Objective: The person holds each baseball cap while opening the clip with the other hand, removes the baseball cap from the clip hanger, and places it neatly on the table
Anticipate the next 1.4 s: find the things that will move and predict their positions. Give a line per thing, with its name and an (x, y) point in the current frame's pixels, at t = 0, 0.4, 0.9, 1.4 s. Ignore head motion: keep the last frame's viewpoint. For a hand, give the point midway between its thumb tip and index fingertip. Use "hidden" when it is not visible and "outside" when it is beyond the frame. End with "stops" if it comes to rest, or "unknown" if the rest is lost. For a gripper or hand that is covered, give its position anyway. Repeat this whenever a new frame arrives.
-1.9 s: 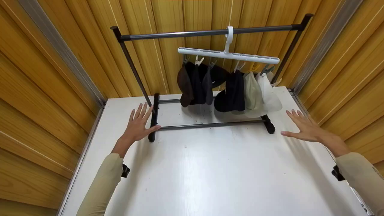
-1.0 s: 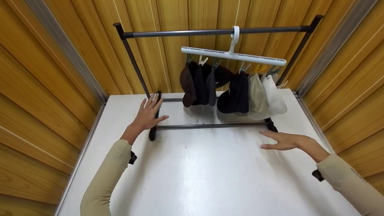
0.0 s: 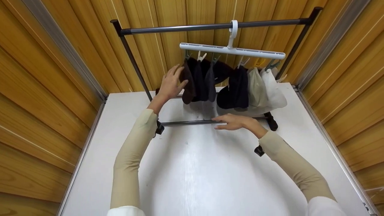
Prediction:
left hand: (188, 76) (187, 61) (188, 57) (189, 61)
right hand: (216, 126) (211, 120) (211, 113) (209, 104)

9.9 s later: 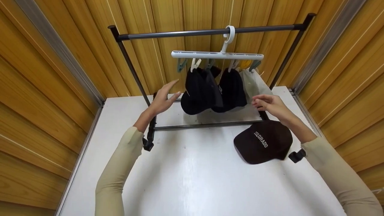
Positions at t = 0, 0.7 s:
left hand: (183, 88) (196, 59)
right hand: (257, 102) (216, 86)

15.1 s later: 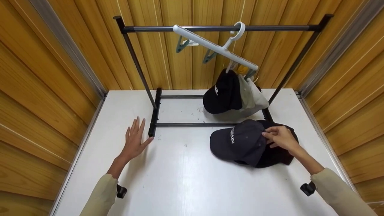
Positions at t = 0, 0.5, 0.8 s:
left hand: (152, 130) (169, 122) (188, 109)
right hand: (266, 135) (269, 129) (264, 124)

